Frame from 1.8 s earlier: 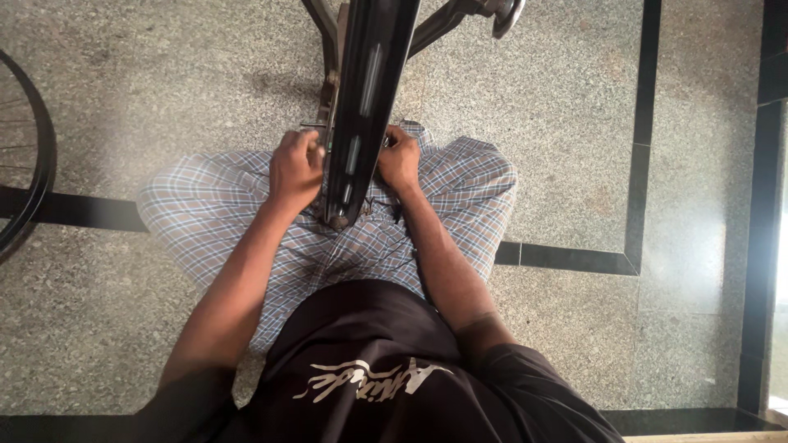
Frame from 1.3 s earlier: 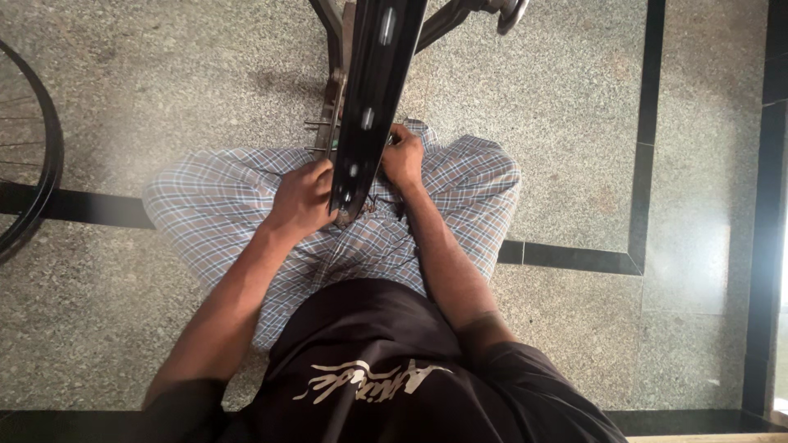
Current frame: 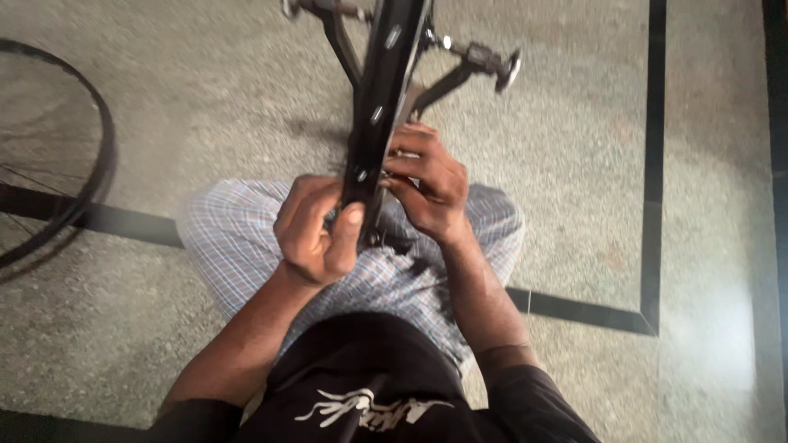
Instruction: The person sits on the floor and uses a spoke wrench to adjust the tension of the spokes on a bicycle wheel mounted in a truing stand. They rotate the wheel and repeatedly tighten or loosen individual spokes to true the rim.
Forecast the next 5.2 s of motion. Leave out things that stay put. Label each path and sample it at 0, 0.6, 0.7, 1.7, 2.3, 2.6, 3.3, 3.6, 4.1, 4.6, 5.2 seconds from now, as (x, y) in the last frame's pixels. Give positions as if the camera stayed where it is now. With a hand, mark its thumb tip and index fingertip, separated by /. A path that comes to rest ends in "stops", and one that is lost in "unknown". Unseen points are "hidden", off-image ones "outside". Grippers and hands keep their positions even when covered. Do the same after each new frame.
black spoked bicycle wheel: (384, 86) (406, 48) (409, 47) (407, 53) (417, 53) (421, 53) (407, 45) (414, 49) (413, 53) (411, 50) (403, 44)
small metal spoke wrench: hidden hidden hidden (453, 64) (423, 129) (420, 121) (417, 108) (413, 137) hidden hidden (408, 128)
left hand: (354, 205)/(346, 186) (366, 191)/(347, 133) (368, 192)/(349, 134) (354, 200)/(345, 147) (373, 190)/(358, 133) (372, 195)/(358, 139) (368, 182)/(357, 132) (370, 184)/(357, 132) (367, 183)/(351, 129) (361, 192)/(347, 144) (357, 167)/(351, 118)
right hand: (384, 177)/(394, 164) (392, 160)/(395, 137) (396, 161)/(400, 130) (446, 71)/(440, 51) (415, 150)/(412, 117) (422, 101)/(388, 93) (416, 127)/(416, 103) (403, 149)/(403, 124) (383, 145)/(395, 129) (401, 143)/(370, 123) (415, 141)/(406, 122)

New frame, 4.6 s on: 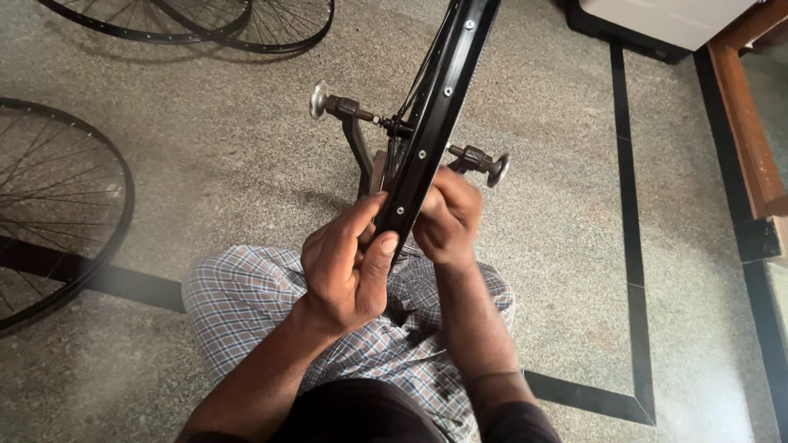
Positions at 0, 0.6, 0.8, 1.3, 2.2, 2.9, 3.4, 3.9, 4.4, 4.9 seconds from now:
black spoked bicycle wheel: (428, 134) (423, 131) (427, 134) (424, 141) (422, 137) (424, 139) (430, 136) (423, 139) (413, 142) (421, 134)
small metal spoke wrench: hidden (426, 189) hidden hidden (433, 208) hidden hidden (431, 179) (435, 152) hidden
left hand: (391, 233)/(383, 195) (391, 212)/(389, 176) (389, 217)/(385, 179) (394, 213)/(382, 179) (388, 217)/(388, 187) (398, 211)/(388, 174) (397, 219)/(385, 178) (393, 204)/(377, 159) (391, 215)/(385, 191) (395, 214)/(387, 192)
right hand: (422, 199)/(398, 184) (431, 199)/(424, 185) (426, 192)/(408, 174) (403, 190)/(416, 170) (420, 225)/(426, 207) (424, 160)/(415, 134) (399, 182)/(412, 148) (414, 170)/(420, 154) (438, 154)/(441, 142) (428, 138)/(423, 121)

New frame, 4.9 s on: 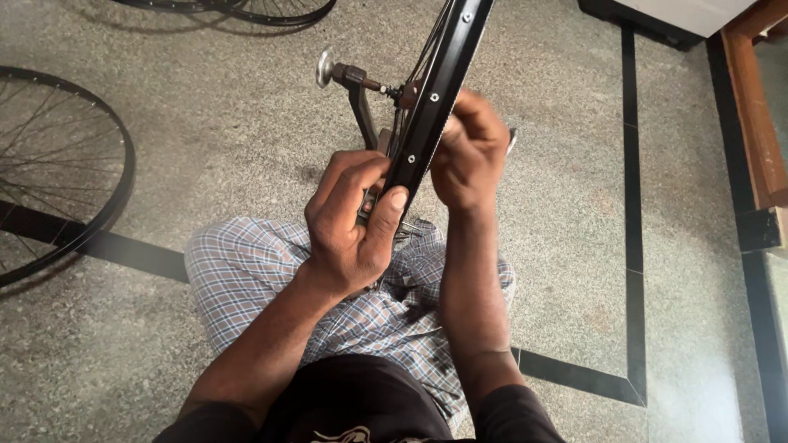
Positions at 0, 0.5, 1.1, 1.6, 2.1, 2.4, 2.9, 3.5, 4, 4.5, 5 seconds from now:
black spoked bicycle wheel: (431, 103) (428, 106) (427, 133) (403, 179) (394, 178) (407, 174) (404, 171) (404, 165) (455, 162) (417, 166) (388, 174)
small metal spoke wrench: hidden hidden hidden hidden hidden hidden (403, 297) hidden hidden hidden (424, 249)
left hand: (402, 187)/(393, 165) (365, 188)/(382, 163) (363, 249)/(376, 252) (378, 245)/(369, 250) (380, 242)/(376, 231) (363, 258)/(388, 248) (388, 209)/(382, 204) (372, 256)/(367, 242) (427, 129)/(427, 130) (433, 95)/(430, 106) (354, 207)/(356, 215)
right hand: (436, 111)/(432, 92) (383, 132)/(422, 126) (372, 292)/(378, 275) (375, 282)/(374, 275) (369, 283)/(371, 281) (372, 291)/(384, 279) (390, 287)/(392, 283) (377, 280)/(374, 268) (396, 255)/(388, 242) (403, 236)/(404, 226) (426, 250)/(428, 243)

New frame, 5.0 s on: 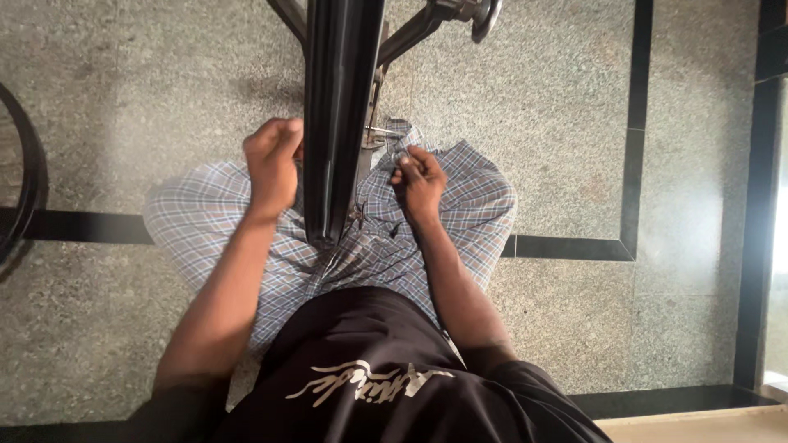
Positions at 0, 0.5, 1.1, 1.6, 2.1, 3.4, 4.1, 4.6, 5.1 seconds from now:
small metal spoke wrench: (401, 158) (384, 160) (378, 161) (377, 163) (380, 164) (379, 171) (368, 178) (357, 188) hidden
left hand: (301, 127)/(307, 135) (319, 140)/(317, 142) (324, 137)/(324, 136) (325, 135)/(330, 125) (324, 136)/(323, 137) stops
right hand: (404, 158)/(406, 149) (386, 164)/(389, 153) (379, 167)/(382, 156) (378, 168)/(382, 157) (382, 169)/(386, 158) (380, 174)/(378, 164) (370, 180)/(367, 172) (360, 188)/(357, 180) (344, 199)/(346, 188)

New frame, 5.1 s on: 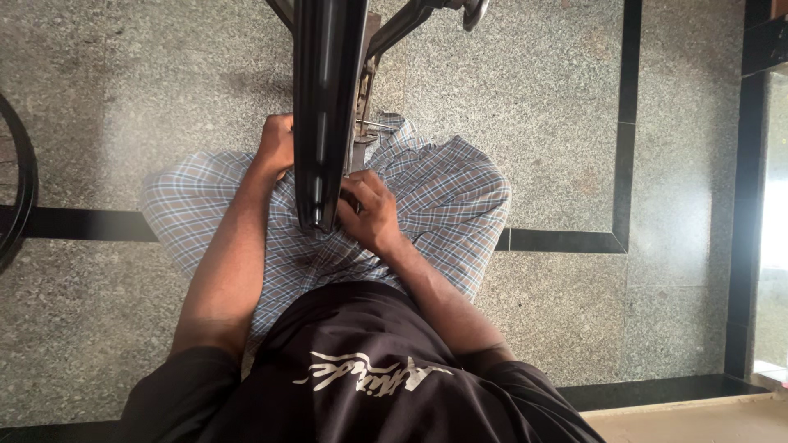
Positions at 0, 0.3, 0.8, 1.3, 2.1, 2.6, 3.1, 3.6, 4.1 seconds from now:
black spoked bicycle wheel: (327, 74) (328, 76) (325, 75) (326, 79) (313, 80) (364, 67) (382, 58) (354, 68) outside
left hand: (318, 128)/(319, 131) (318, 130)/(319, 132) (317, 127)/(316, 127) (322, 130)/(323, 126) (323, 145)/(320, 126) (320, 146)/(325, 151) (340, 178)/(343, 166) (324, 158)/(313, 158) (279, 218)/(286, 174)
right hand: (335, 196)/(338, 184) (335, 193)/(330, 188) (318, 246)/(333, 232) (327, 223)/(331, 217) (345, 160)/(345, 143) (342, 168)/(336, 161) (348, 183)/(346, 175) (345, 181)/(340, 170) (332, 171)/(283, 131)

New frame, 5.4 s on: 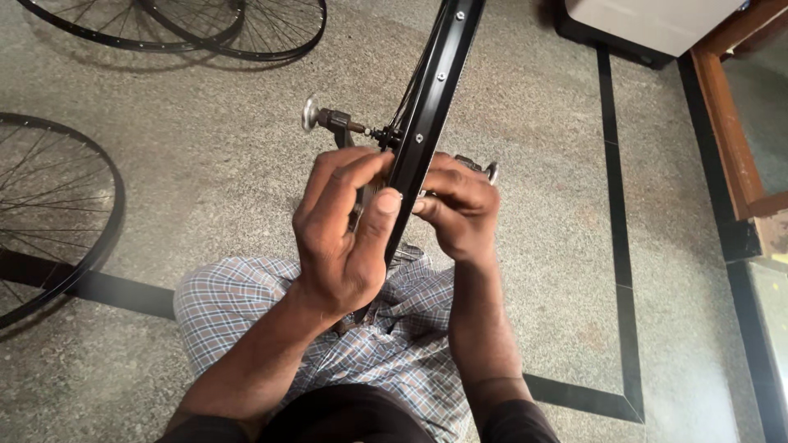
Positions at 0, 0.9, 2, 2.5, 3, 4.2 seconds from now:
left hand: (383, 193)/(386, 159) (374, 188)/(377, 159) (389, 215)/(375, 176) (394, 202)/(391, 171) (395, 209)/(377, 168) (366, 208)/(374, 178)
right hand: (411, 205)/(411, 184) (387, 195)/(420, 204) (355, 232)/(362, 218) (417, 191)/(423, 182) (409, 192)/(403, 157) (417, 214)/(392, 178)

